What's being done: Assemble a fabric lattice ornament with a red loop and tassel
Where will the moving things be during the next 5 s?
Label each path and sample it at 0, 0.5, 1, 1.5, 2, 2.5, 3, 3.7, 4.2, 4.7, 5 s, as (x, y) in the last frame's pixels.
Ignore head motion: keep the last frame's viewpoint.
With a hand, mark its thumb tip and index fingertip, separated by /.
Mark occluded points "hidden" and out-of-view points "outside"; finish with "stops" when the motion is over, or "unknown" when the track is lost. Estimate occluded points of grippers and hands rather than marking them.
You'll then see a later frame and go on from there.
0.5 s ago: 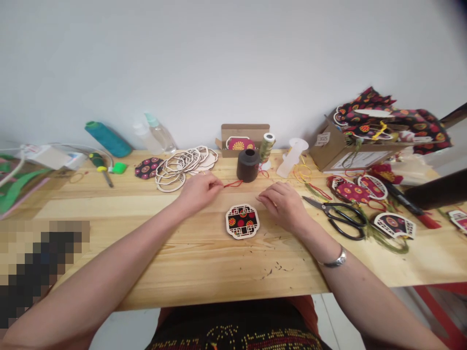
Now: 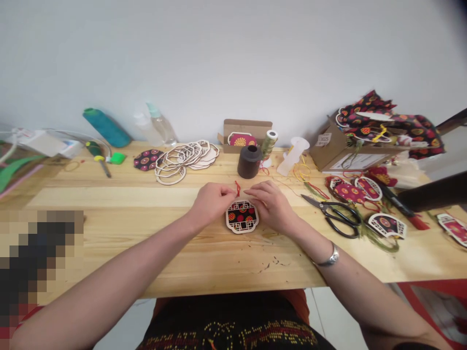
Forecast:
red cord loop: (238, 185) (244, 191) (244, 191) (242, 189) (243, 189) (242, 189) (240, 188) (239, 193) (239, 191) (238, 195) (237, 196)
right hand: (253, 197)/(243, 193) (254, 192)/(244, 190) (252, 196)/(247, 195) (254, 199)/(242, 195) (255, 205)/(238, 198) (249, 200)/(239, 195) (242, 192)/(245, 197) (240, 195)/(242, 202) stops

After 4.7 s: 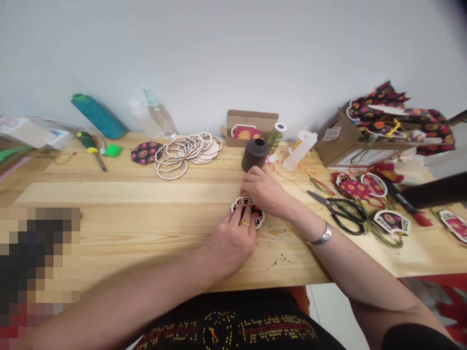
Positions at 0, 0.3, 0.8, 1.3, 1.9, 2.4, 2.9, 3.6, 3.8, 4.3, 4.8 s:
right hand: (242, 191)/(245, 197) (245, 191)/(246, 198) (244, 190)/(248, 196) (245, 190)/(246, 195) (244, 194)/(247, 198) (244, 193)/(247, 198) (245, 192)/(246, 200) (248, 193)/(244, 202) (252, 197)/(246, 204) (240, 192)/(249, 203) (242, 194)/(246, 200)

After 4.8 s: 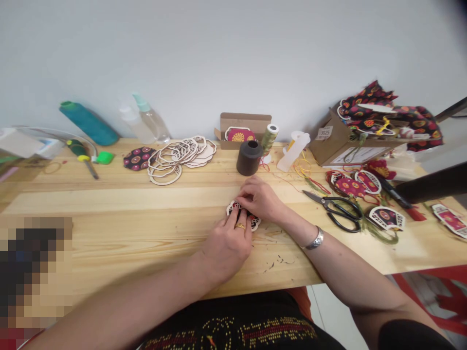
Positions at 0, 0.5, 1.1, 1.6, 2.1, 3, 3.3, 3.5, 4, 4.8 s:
right hand: (237, 197)/(242, 203) (240, 195)/(238, 201) (244, 194)/(240, 202) (244, 197)/(238, 204) (244, 198)/(238, 203) (246, 205)/(242, 208) (241, 198)/(244, 208) stops

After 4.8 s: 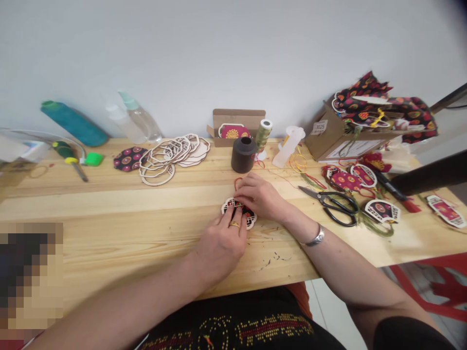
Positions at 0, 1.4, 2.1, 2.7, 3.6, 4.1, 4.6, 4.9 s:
right hand: (235, 196)/(235, 201) (231, 216)/(230, 206) (252, 190)/(243, 193) (260, 198)/(248, 191) (256, 199)/(241, 193) (260, 195)/(245, 190) (257, 200)/(240, 196) (256, 201)/(240, 200)

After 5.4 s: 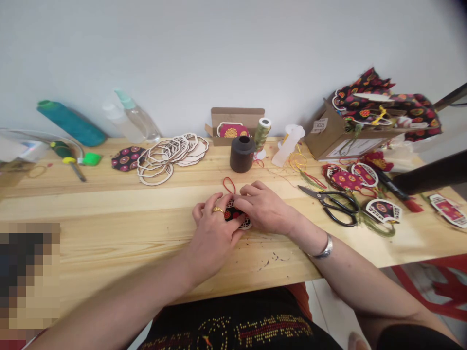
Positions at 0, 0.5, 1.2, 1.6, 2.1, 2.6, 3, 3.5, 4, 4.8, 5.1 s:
right hand: (239, 212)/(238, 211) (252, 205)/(237, 204) (253, 204)/(238, 204) (255, 204)/(239, 202) (255, 203)/(238, 201) (256, 204)/(238, 202) (256, 204)/(238, 202) (250, 201)/(228, 189) (259, 199)/(236, 183) (263, 194)/(245, 175) (272, 204)/(257, 191)

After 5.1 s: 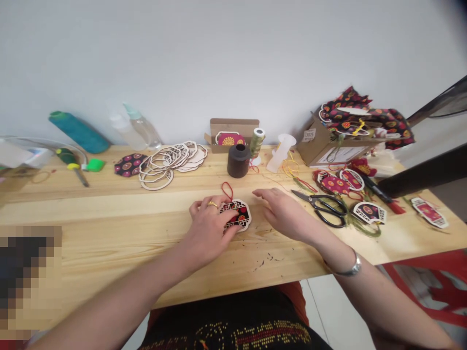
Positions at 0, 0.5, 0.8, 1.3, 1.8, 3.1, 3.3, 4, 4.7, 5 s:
olive green tassel with yellow cord: (301, 183) (301, 183) (301, 183) (301, 183) (299, 181) (231, 243) (236, 244) (243, 252) (244, 242) (244, 238)
left hand: (236, 222)/(239, 216) (233, 230)/(238, 221) (213, 208)/(216, 202) (210, 208)/(214, 202) (209, 207)/(213, 202) (234, 231)/(236, 234) (235, 235)/(238, 239) (244, 248)/(246, 260) (233, 254)/(241, 239) (245, 246)/(247, 228)
right hand: (267, 207)/(252, 194) (266, 226)/(264, 234) (266, 225)/(270, 238) (276, 217)/(279, 224) (305, 184)/(304, 186) (240, 248)/(235, 253) (245, 236)/(240, 238) (247, 233)/(243, 232) (253, 227)/(256, 229) (246, 233)/(250, 237)

